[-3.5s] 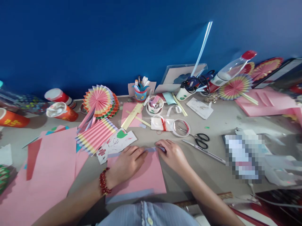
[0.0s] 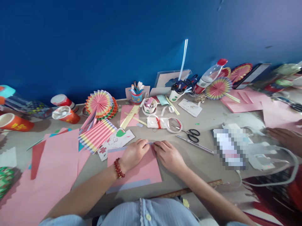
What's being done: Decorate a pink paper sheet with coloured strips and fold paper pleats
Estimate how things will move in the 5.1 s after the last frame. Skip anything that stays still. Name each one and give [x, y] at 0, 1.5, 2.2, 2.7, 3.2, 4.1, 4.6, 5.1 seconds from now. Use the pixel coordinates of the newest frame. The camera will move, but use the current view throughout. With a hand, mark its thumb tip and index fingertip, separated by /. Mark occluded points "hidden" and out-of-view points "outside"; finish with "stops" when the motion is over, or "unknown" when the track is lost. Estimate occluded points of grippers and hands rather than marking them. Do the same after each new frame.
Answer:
pink paper sheet with lavender borders: [135, 168] [135, 168] [135, 168] [135, 168] [135, 168] [133, 163] [132, 159] [132, 159]
small lavender paper strip: [152, 143] [151, 142] [151, 142] [153, 140] [155, 141] [161, 150] [158, 168] [152, 176]
left hand: [146, 147]/[148, 149] [146, 147]/[147, 149] [146, 147]/[148, 148] [147, 146]/[148, 144] [149, 147]/[150, 147] [147, 148]/[153, 144] [144, 180]/[147, 177] [144, 182]/[146, 179]
right hand: [157, 151]/[152, 149] [157, 150]/[152, 147] [156, 152]/[153, 148] [156, 142]/[153, 140] [158, 141]/[155, 139] [165, 151]/[163, 150] [162, 166]/[159, 166] [157, 175]/[155, 172]

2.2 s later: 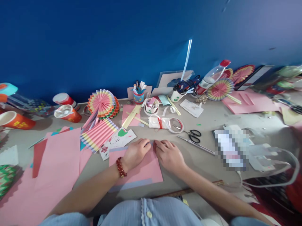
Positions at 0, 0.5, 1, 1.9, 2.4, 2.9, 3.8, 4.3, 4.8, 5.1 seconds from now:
pink paper sheet with lavender borders: [136, 168] [136, 168] [136, 168] [135, 162] [134, 157] stops
small lavender paper strip: [153, 142] [155, 140] [157, 141] [163, 151] [160, 168] [153, 176] [154, 174] stops
left hand: [148, 147]/[149, 148] [149, 146]/[150, 144] [151, 147]/[152, 147] [149, 148]/[155, 145] [146, 179]/[148, 177] [146, 182]/[148, 179] stops
right hand: [158, 152]/[154, 149] [158, 143]/[154, 140] [160, 142]/[157, 140] [167, 151]/[165, 150] [164, 167]/[161, 167] [159, 175]/[157, 173] [158, 173]/[156, 171] [160, 177]/[157, 172] [162, 173]/[159, 170] [161, 172]/[159, 170]

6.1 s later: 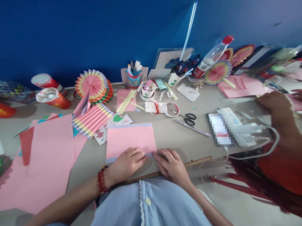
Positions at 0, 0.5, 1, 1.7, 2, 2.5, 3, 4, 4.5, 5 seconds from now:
wide yellow paper strip: [127, 102] [127, 102] [127, 102] [127, 102] [127, 102] [127, 102] [121, 108] [148, 128] [140, 151] [132, 155]
left hand: [143, 164]/[147, 159] [144, 163]/[149, 156] [143, 166]/[148, 160] [129, 187]/[130, 158] [124, 159]/[125, 142] [127, 162]/[125, 139] [125, 154]/[123, 135] [121, 149]/[123, 134] [131, 142]/[131, 139] [131, 166]/[131, 158]
right hand: [160, 161]/[154, 154] [164, 160]/[156, 153] [163, 161]/[156, 158] [152, 163]/[143, 153] [142, 152]/[134, 139] [134, 151]/[130, 130] [118, 109]/[115, 104] [139, 124]/[139, 120] [133, 144]/[129, 132] [147, 152]/[139, 147]

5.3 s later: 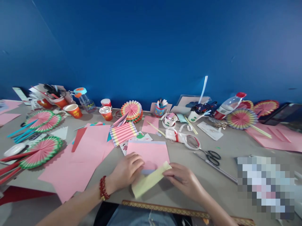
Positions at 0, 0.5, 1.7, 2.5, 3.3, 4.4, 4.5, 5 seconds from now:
pink paper sheet with lavender borders: [148, 156] [147, 157] [146, 144] stops
wide yellow paper strip: [151, 180] [155, 186] [155, 173] [150, 174] [151, 175] [150, 175] stops
left hand: [143, 167]/[146, 167] [137, 148]/[141, 142] [145, 182]/[146, 183] [134, 178]/[134, 180] [139, 179]/[140, 182] [139, 174]/[135, 177] [139, 174]/[135, 177] [134, 173]/[132, 177]
right hand: [168, 174]/[163, 176] [169, 174]/[165, 176] [172, 174]/[167, 176] [170, 180]/[167, 182] [163, 180]/[162, 184] [161, 177]/[166, 180] stops

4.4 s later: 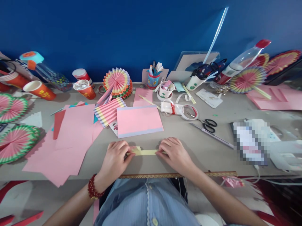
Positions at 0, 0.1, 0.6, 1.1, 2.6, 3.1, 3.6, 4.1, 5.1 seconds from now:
left hand: [133, 151]/[130, 154] [133, 152]/[129, 154] [128, 151]/[127, 155] [145, 179]/[146, 160] [149, 188]/[150, 161] [129, 160]/[132, 153] [131, 157]/[130, 157] [130, 154]/[127, 157] [130, 153]/[126, 153]

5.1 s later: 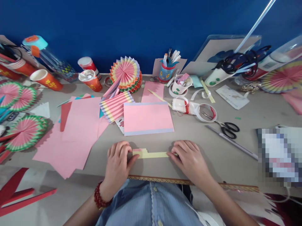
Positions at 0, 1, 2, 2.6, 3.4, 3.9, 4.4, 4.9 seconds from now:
wide yellow paper strip: [152, 154] [156, 155] [158, 154] [159, 155] [157, 155] [158, 154] [148, 155] [154, 156]
left hand: [136, 154]/[132, 152] [138, 159]/[154, 156] [143, 166]/[150, 160] [143, 165]/[154, 159] [143, 164]/[154, 159] [154, 176]/[159, 157] [130, 174]/[135, 158] [131, 165]/[136, 158]
right hand: [171, 151]/[175, 155] [171, 151]/[177, 155] [176, 151]/[176, 149] [182, 164]/[184, 146] [190, 166]/[186, 150] [165, 169]/[159, 156] [167, 167]/[160, 156] [189, 164]/[184, 151]

